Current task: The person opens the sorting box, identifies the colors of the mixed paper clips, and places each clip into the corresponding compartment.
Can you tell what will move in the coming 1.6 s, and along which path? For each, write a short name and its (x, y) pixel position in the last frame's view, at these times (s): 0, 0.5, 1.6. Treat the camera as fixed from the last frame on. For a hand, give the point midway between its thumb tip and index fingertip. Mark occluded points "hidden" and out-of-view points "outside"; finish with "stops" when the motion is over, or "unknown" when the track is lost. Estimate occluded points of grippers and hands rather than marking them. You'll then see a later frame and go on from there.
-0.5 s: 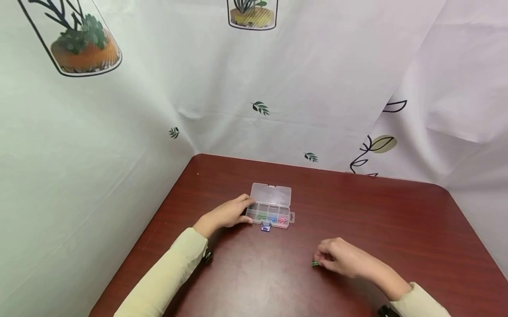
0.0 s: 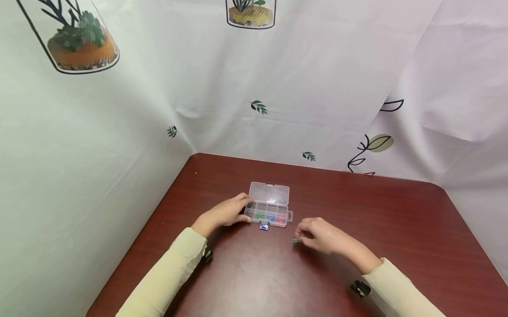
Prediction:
green paper clip: (295, 240) (280, 224) hidden
right hand: (297, 243) (280, 225) unknown

